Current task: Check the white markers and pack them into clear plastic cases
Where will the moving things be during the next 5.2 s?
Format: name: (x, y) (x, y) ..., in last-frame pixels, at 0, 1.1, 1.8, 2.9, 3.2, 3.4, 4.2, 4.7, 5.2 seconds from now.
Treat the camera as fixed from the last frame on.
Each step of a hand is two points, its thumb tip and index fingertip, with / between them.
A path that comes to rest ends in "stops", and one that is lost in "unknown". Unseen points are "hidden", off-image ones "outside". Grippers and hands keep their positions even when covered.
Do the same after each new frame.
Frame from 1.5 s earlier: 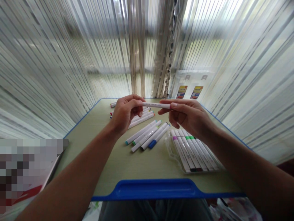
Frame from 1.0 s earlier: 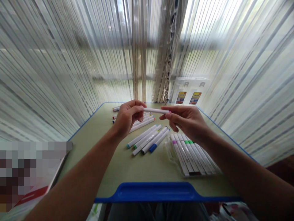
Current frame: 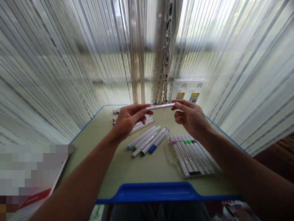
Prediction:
white marker with pink band: (160, 106) (161, 107) (159, 108) (155, 112) (156, 115) (159, 118) (161, 120) (159, 118) (155, 114)
left hand: (150, 111)/(152, 106) (151, 112)/(152, 108) (151, 112)/(150, 110) (152, 114)/(150, 114) (155, 118)/(151, 117) (158, 122)/(154, 120) (159, 124)/(160, 121) (156, 120)/(156, 117) (148, 113)/(148, 112)
right hand: (174, 104)/(172, 103) (173, 104)/(172, 103) (172, 105)/(171, 105) (165, 111)/(166, 112) (161, 117)/(162, 116) (158, 121)/(160, 119) (157, 123)/(162, 122) (159, 120)/(160, 120) (160, 119)/(157, 115)

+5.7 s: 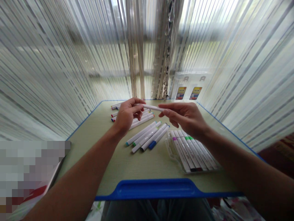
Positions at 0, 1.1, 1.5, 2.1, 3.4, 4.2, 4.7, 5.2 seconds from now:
white marker with pink band: (155, 108) (161, 102) (163, 101) (163, 103) (161, 103) (159, 106) (158, 107) (158, 112)
left hand: (145, 107)/(145, 105) (150, 106)/(152, 104) (149, 106)/(152, 102) (153, 112)/(156, 104) (151, 108)/(150, 106) (152, 110)/(146, 112) (152, 110)/(151, 111) (156, 114)/(153, 115)
right hand: (162, 111)/(157, 107) (176, 96)/(171, 99) (178, 96)/(173, 98) (177, 97)/(174, 99) (176, 96)/(173, 101) (172, 99)/(170, 104) (171, 100)/(168, 105) (159, 114)/(165, 113)

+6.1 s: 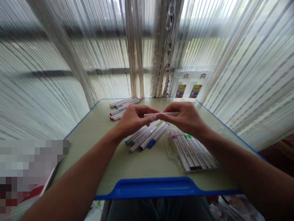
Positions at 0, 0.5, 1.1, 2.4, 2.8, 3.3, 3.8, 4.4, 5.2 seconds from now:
white marker with pink band: (161, 115) (159, 114) (157, 109) (153, 105) (157, 101) (161, 101) (163, 107) (162, 106) (158, 109)
left hand: (161, 119)/(160, 115) (158, 115)/(157, 113) (151, 105)/(153, 109) (139, 102)/(143, 102) (142, 101)/(147, 100) (147, 104)/(154, 100) (153, 113)/(158, 108) (152, 111)/(154, 109) (154, 113)/(152, 112)
right hand: (157, 117)/(163, 117) (156, 115)/(159, 115) (160, 108)/(159, 112) (163, 106)/(156, 105) (171, 98)/(165, 100) (175, 97)/(170, 100) (176, 98)/(172, 102) (176, 96)/(172, 101) (164, 105)/(165, 108)

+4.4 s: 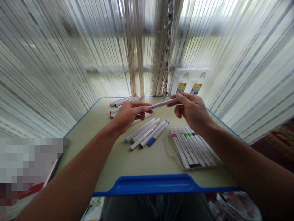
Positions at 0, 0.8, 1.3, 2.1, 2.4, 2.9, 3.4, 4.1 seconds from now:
white marker with pink band: (162, 104) (157, 107) (158, 113) (158, 115) (158, 111) (158, 108) (155, 106) (155, 106)
left hand: (152, 108)/(154, 107) (154, 111)/(152, 110) (156, 114)/(156, 112) (157, 117)/(158, 114) (153, 112)/(155, 110) (149, 109)/(151, 106) (145, 105)/(147, 103) (141, 102)/(144, 102)
right hand: (175, 95)/(172, 99) (164, 103)/(164, 106) (158, 113)/(161, 114) (155, 117)/(160, 119) (158, 113)/(160, 116) (161, 110)/(160, 113) (161, 108)/(159, 113) (162, 106)/(156, 105)

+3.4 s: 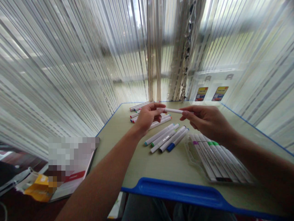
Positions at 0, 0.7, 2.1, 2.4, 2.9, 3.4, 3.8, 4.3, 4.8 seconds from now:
white marker with pink band: (175, 111) (174, 111) (181, 105) (182, 106) (181, 106) (180, 107) (180, 108) (178, 109) (180, 104)
left hand: (164, 110)/(166, 108) (160, 107)/(163, 107) (167, 108)/(174, 104) (170, 108)/(175, 104) (167, 108)/(172, 107) (167, 109)/(171, 108) (166, 110)/(169, 109) (170, 112)/(166, 113) (175, 105)/(173, 105)
right hand: (182, 113)/(179, 118) (183, 111)/(176, 110) (197, 100)/(192, 104) (195, 103)/(192, 105) (195, 103)/(190, 105) (195, 103)/(190, 104) (194, 103)/(188, 105) (192, 103)/(185, 107) (194, 97)/(189, 103)

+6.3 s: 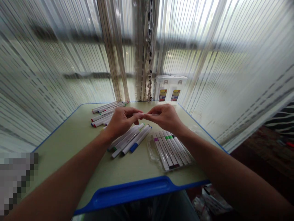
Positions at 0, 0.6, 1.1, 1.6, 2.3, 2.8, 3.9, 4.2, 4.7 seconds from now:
white marker with pink band: (144, 115) (142, 115) (139, 112) (137, 109) (136, 109) (140, 105) (144, 105) (144, 107) (142, 110)
left hand: (144, 116)/(145, 115) (141, 114)/(144, 115) (132, 108)/(135, 110) (125, 105)/(127, 106) (124, 105)/(127, 106) (129, 104)/(132, 106) (135, 108)/(138, 107) (136, 109)/(136, 111) (139, 111)/(139, 115)
right hand: (142, 116)/(147, 118) (141, 115)/(147, 118) (142, 114)/(144, 120) (144, 111)/(141, 112) (143, 112)/(139, 109) (151, 103)/(148, 103) (154, 98)/(153, 103) (154, 100)/(153, 104) (148, 106)/(151, 109)

